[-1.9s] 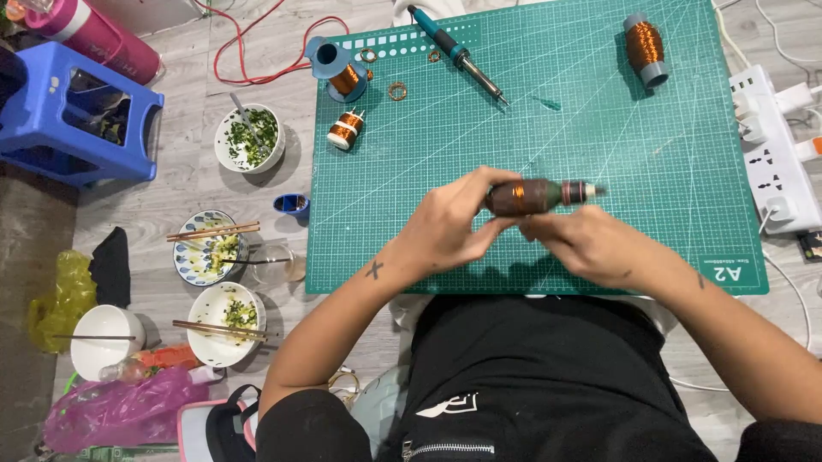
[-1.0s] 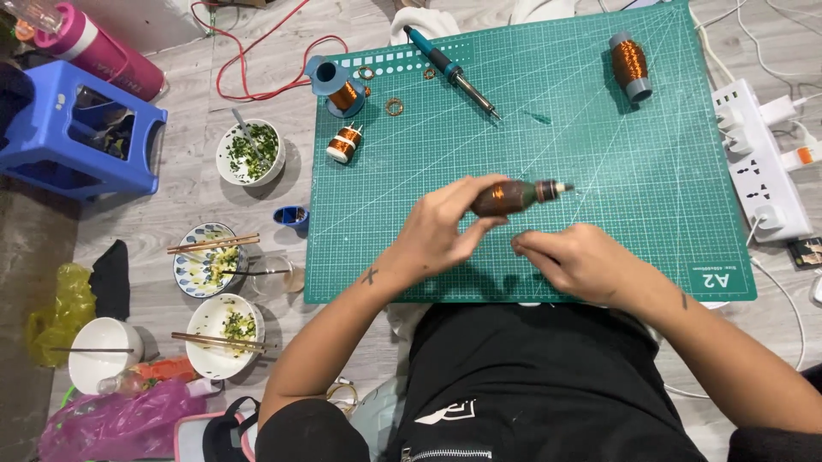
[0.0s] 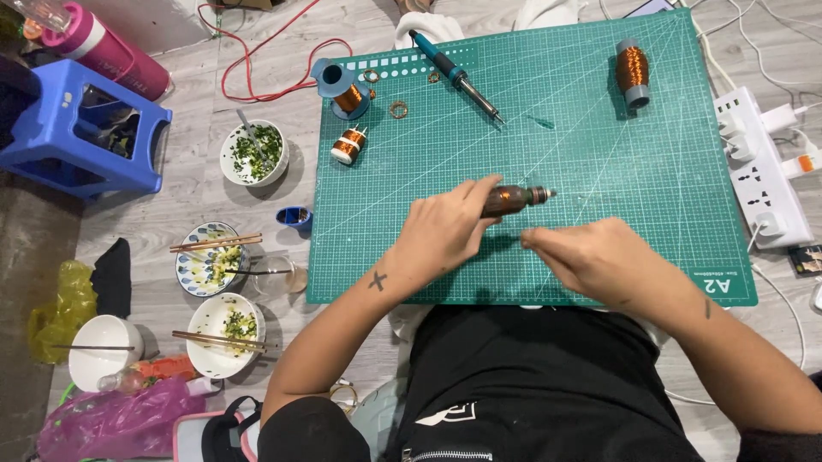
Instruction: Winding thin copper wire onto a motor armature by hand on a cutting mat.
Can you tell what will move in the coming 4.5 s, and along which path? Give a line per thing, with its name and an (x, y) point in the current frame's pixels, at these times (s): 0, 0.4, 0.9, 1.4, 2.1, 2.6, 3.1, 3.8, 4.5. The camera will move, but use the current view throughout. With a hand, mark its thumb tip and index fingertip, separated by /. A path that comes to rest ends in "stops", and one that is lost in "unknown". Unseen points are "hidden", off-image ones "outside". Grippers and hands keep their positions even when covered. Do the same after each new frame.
motor armature with copper windings: (506, 200) (536, 246) (514, 232) (501, 198) (520, 239) (490, 186) (405, 128) (319, 108) (296, 107)
thin copper wire strand: (520, 236) (527, 209) (531, 232) (523, 229) (542, 193) (526, 217) (535, 191) (546, 200) (555, 203)
left hand: (489, 218)/(496, 177) (501, 247)/(518, 221) (486, 224)/(503, 213) (502, 221)/(506, 178) (491, 233)/(512, 210) (496, 213)/(503, 168) (413, 152)/(417, 115) (321, 127)/(330, 102) (296, 123)/(305, 101)
right hand: (538, 241)/(534, 249) (542, 207)/(530, 204) (554, 244)/(534, 237) (547, 232)/(531, 237) (572, 201)/(548, 187) (543, 213)/(525, 226) (568, 203)/(548, 205) (578, 211)/(560, 207) (583, 214)/(570, 213)

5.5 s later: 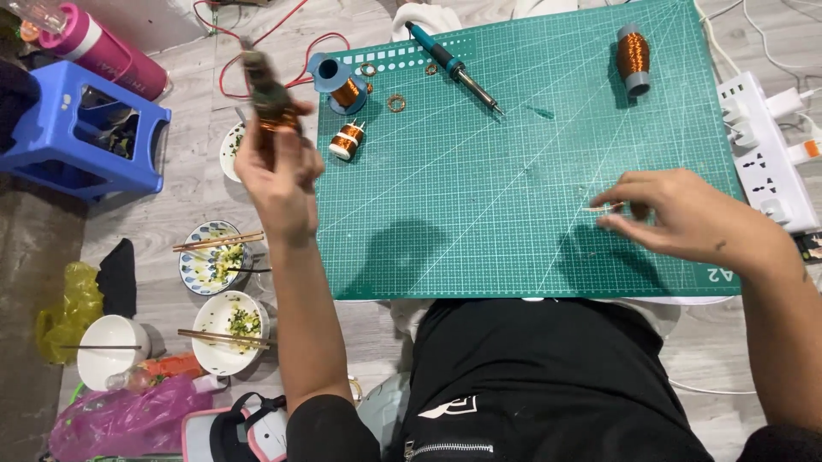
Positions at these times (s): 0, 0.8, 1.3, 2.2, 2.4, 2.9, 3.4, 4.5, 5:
motor armature with copper windings: (274, 105) (512, 163) (512, 181) (539, 233) (525, 212) (533, 254) (511, 181) (491, 166) (500, 133)
thin copper wire strand: (591, 208) (530, 198) (534, 222) (538, 208) (538, 191) (540, 218) (527, 201) (508, 169) (521, 140)
left hand: (290, 128)/(287, 96) (511, 191)/(511, 145) (496, 193)/(492, 166) (518, 224)/(528, 206) (504, 230)/(524, 188) (517, 250)/(528, 228) (495, 198)/(494, 164) (497, 182)/(496, 145) (508, 137)/(519, 101)
right hand: (606, 223)/(600, 208) (548, 207)/(535, 206) (551, 231)/(548, 223) (558, 208)/(544, 203) (579, 234)/(544, 210) (562, 220)/(548, 214) (546, 211)/(540, 203) (517, 165)/(509, 164) (535, 134)/(525, 135)

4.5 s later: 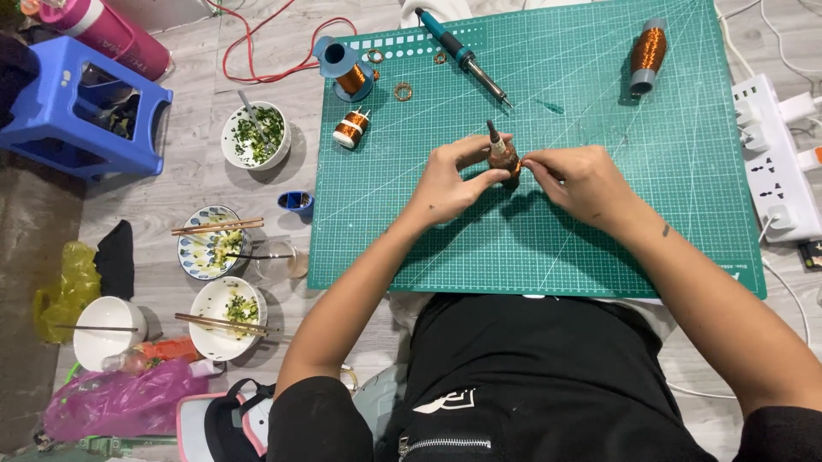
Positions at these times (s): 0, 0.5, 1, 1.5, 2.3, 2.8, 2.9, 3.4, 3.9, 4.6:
motor armature with copper windings: (505, 159) (518, 125) (508, 116) (503, 129) (514, 138) (510, 136) (509, 133) (501, 131) (495, 127) (501, 139)
thin copper wire strand: (523, 163) (540, 132) (558, 125) (548, 149) (538, 153) (538, 154) (534, 160) (548, 145) (549, 144) (538, 149)
left hand: (510, 175)/(512, 138) (527, 130)/(539, 92) (532, 137)/(536, 84) (530, 148)/(531, 105) (531, 150)/(542, 119) (527, 154)/(536, 126) (528, 147)/(533, 118) (523, 151)/(526, 116) (528, 141)/(522, 122) (534, 148)/(526, 139)
right hand: (532, 159)/(523, 158) (555, 127)/(544, 128) (572, 126)/(567, 125) (557, 150)/(561, 147) (550, 148)/(544, 149) (547, 157)/(546, 152) (544, 164)/(542, 157) (556, 147)/(555, 138) (559, 145)/(556, 139) (550, 134)/(544, 143)

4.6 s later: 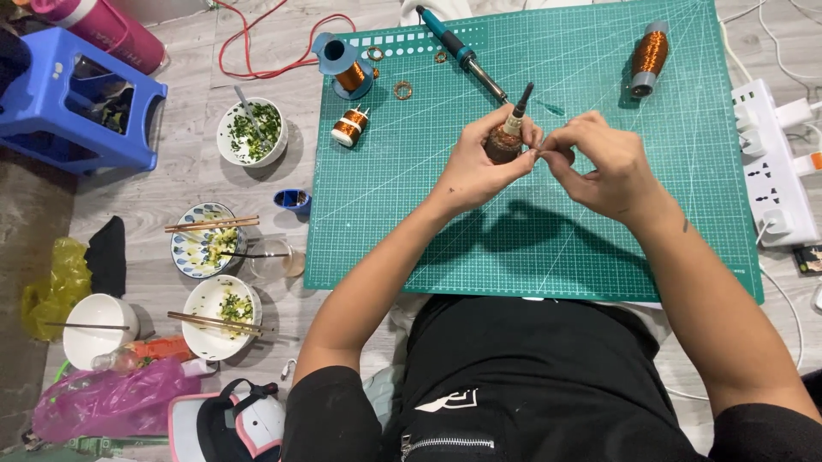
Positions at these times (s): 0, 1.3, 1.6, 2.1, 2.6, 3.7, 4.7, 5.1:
motor armature with copper windings: (503, 142) (507, 144) (510, 147) (502, 134) (501, 130) (499, 131) (517, 139) (520, 138)
thin copper wire strand: (539, 153) (560, 153) (542, 143) (547, 150) (545, 146) (556, 133) (537, 152) (540, 159)
left hand: (536, 152)/(529, 143) (535, 154)/(534, 139) (541, 146)/(534, 144) (532, 144)/(525, 138) (529, 139)/(522, 133) (501, 135)/(523, 97) (531, 155)/(544, 118) (532, 159)/(547, 125)
right hand: (551, 138)/(546, 147) (569, 157)/(566, 139) (549, 149)/(553, 134) (553, 151)/(565, 134) (550, 144)/(544, 120) (566, 132)/(561, 133) (542, 146)/(542, 145) (546, 158)/(544, 147)

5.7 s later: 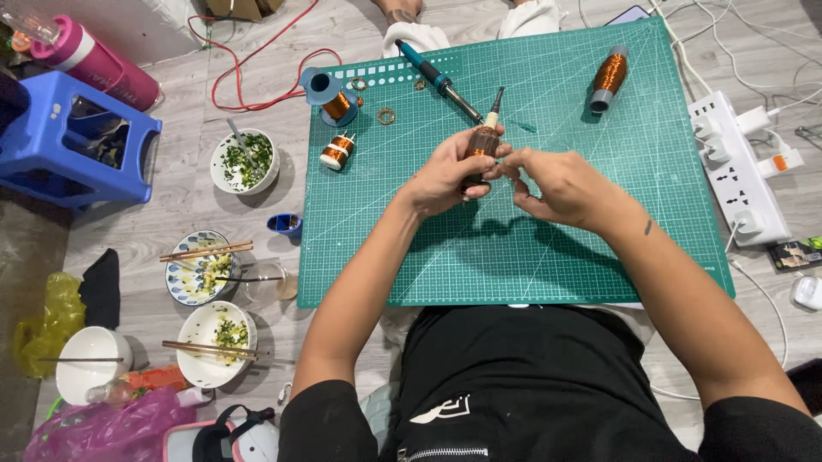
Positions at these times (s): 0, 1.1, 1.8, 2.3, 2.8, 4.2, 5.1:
motor armature with copper windings: (480, 151) (481, 154) (481, 147) (499, 160) (515, 180) (517, 181) (498, 143)
thin copper wire strand: (503, 167) (519, 141) (527, 135) (527, 133) (519, 149) (522, 153) (512, 172)
left hand: (492, 163)/(503, 132) (491, 147)/(505, 128) (489, 160)/(497, 134) (503, 181)/(513, 143) (508, 203)/(516, 155) (512, 205)/(519, 161) (523, 156)/(494, 135)
right hand: (517, 183)/(509, 170) (532, 136)/(525, 132) (540, 130)/(533, 131) (538, 127)/(530, 123) (529, 138)/(512, 138) (529, 144)/(518, 151) (499, 164)/(505, 188)

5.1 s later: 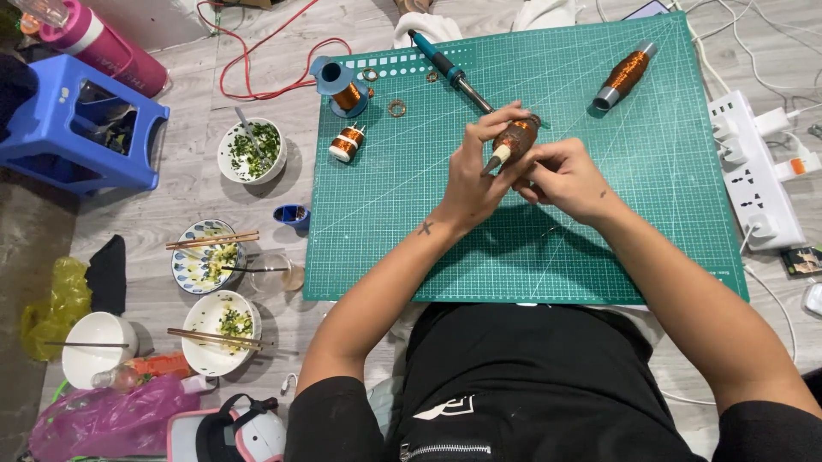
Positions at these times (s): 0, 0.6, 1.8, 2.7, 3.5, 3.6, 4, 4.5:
motor armature with copper windings: (515, 139) (506, 136) (478, 125) (483, 131) (499, 142) (504, 145) (519, 170) (499, 148)
thin copper wire strand: (528, 168) (519, 165) (542, 140) (502, 171) (527, 158) (528, 153) (534, 155) (537, 136)
left hand: (540, 152)/(512, 131) (535, 143)/(515, 127) (494, 124)/(497, 107) (507, 130)/(503, 116) (521, 146)/(513, 125) (523, 152)/(522, 127) (535, 172)/(533, 147) (527, 155)/(520, 129)
right hand: (515, 160)/(521, 185) (524, 172)/(509, 181) (557, 134)/(547, 125) (520, 170)/(511, 175) (532, 161)/(526, 150) (537, 157)/(526, 147) (541, 159)/(516, 149) (541, 136)/(548, 119)

